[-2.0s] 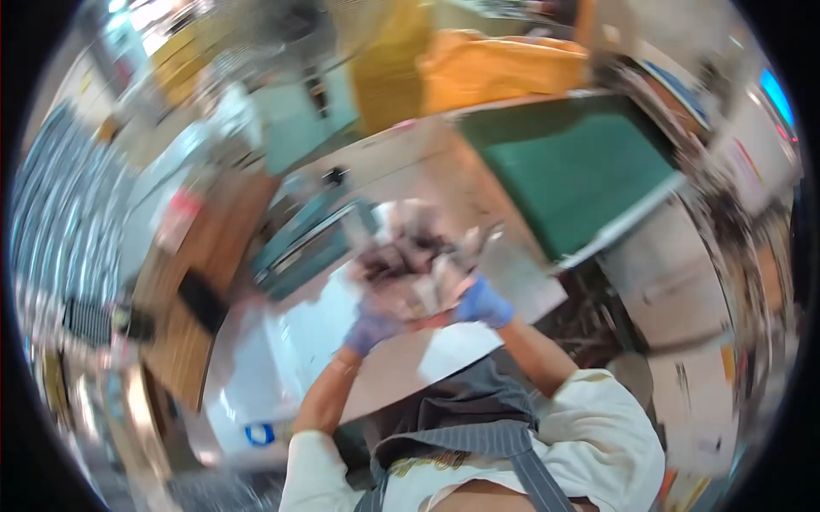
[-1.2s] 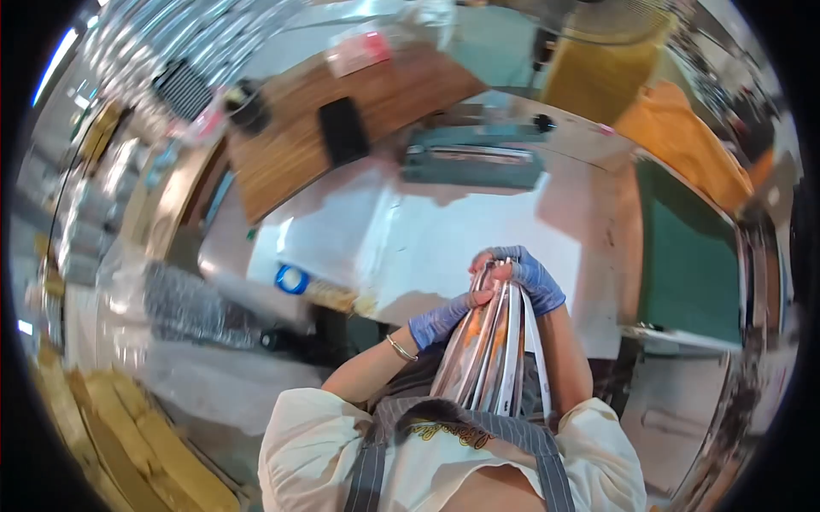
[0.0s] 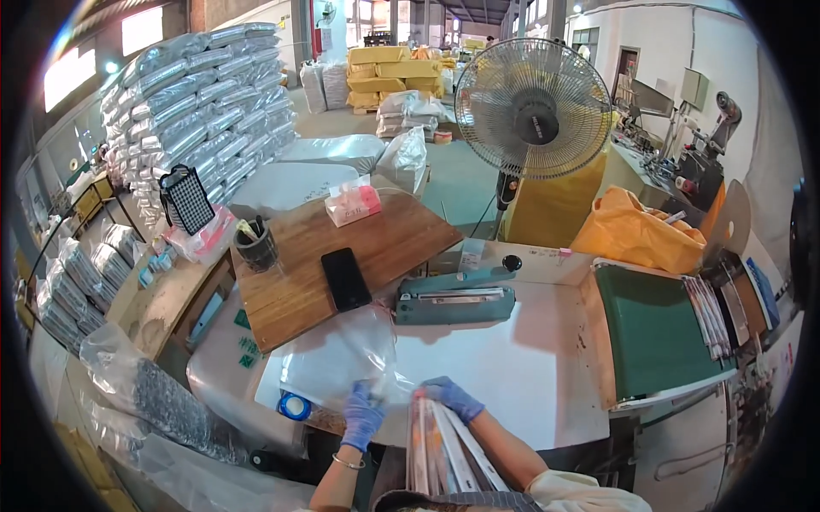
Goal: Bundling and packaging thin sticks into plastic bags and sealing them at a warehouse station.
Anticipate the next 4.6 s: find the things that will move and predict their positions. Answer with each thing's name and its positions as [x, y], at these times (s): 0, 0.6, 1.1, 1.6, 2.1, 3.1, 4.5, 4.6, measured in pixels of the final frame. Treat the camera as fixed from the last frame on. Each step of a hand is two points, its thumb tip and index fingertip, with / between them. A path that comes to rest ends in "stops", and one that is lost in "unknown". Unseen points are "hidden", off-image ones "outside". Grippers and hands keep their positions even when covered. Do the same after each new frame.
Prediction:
bundle of long wrapped sticks: [443, 448] [440, 463] [431, 466] [476, 451] [488, 341] [516, 368] [423, 403] [419, 403]
clear plastic bag: [365, 358] [380, 365] [375, 370] [471, 397] [493, 343] [516, 351] [421, 395] [418, 395]
left hand: [387, 401]/[375, 385] [374, 386]/[381, 375] [368, 429]/[376, 409] [455, 463]/[478, 449] [462, 287]/[461, 276] [515, 336]/[506, 324] [325, 348]/[324, 351] [308, 352]/[305, 353]
right hand: [425, 392]/[421, 397] [414, 400]/[405, 399] [389, 407]/[387, 375] [506, 462]/[490, 457] [540, 336]/[540, 335] [496, 237]/[497, 235] [407, 369]/[411, 365] [409, 376]/[412, 375]

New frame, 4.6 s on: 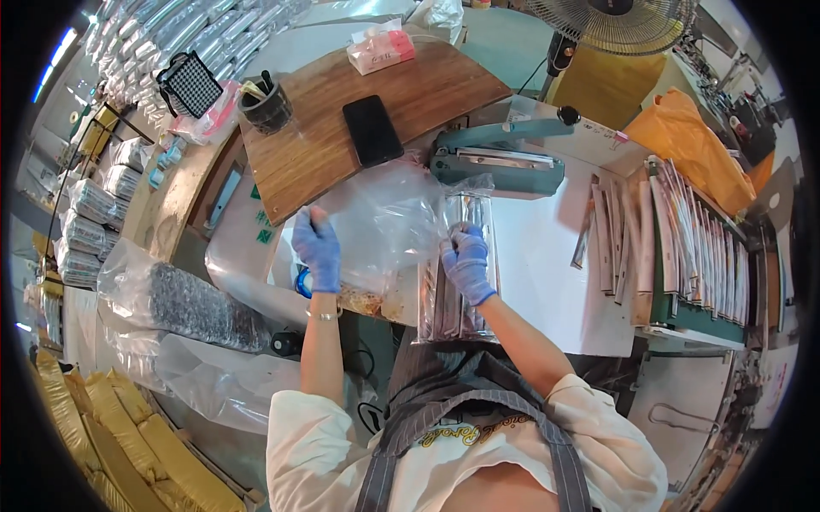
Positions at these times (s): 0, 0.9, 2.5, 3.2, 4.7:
bundle of long wrapped sticks: [455, 271] hidden [491, 281] stops
bundle of long wrapped sticks: [673, 250] [702, 260] [650, 214] [585, 331] [543, 354]
clear plastic bag: [455, 262] hidden [495, 276] stops
clear plastic bag: [378, 228] hidden [397, 220] [397, 220] [542, 218]
left hand: [335, 212]/[332, 213] [589, 240]/[576, 212] [590, 251]/[600, 199] [571, 293]/[578, 290] [539, 297]/[550, 295]
right hand: [447, 240]/[450, 239] [740, 274]/[749, 284] [612, 249]/[628, 209] [584, 272]/[567, 246] [578, 303]/[598, 282]

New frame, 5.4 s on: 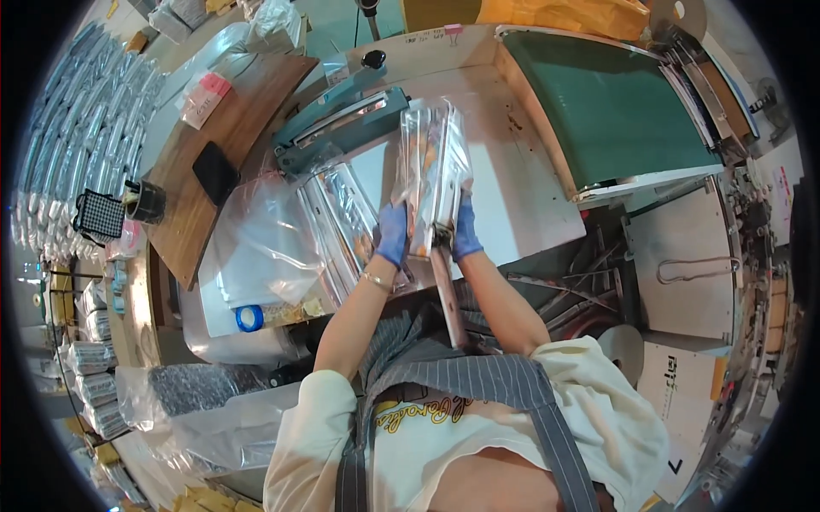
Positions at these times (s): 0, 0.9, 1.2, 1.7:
bundle of long wrapped sticks: [429, 192] [436, 155] [439, 175] [399, 192]
clear plastic bag: [430, 173] [440, 157] [445, 157] [412, 211]
teal heat sealer with lever: [340, 125] [340, 125] [340, 125] [360, 130]
left hand: [421, 218]/[425, 223] [407, 104]/[410, 101] [456, 170]/[434, 145] [378, 166]/[373, 174]
right hand: [484, 188]/[451, 189] [464, 103]/[465, 78] [416, 55]/[418, 52] [409, 83]/[410, 79]

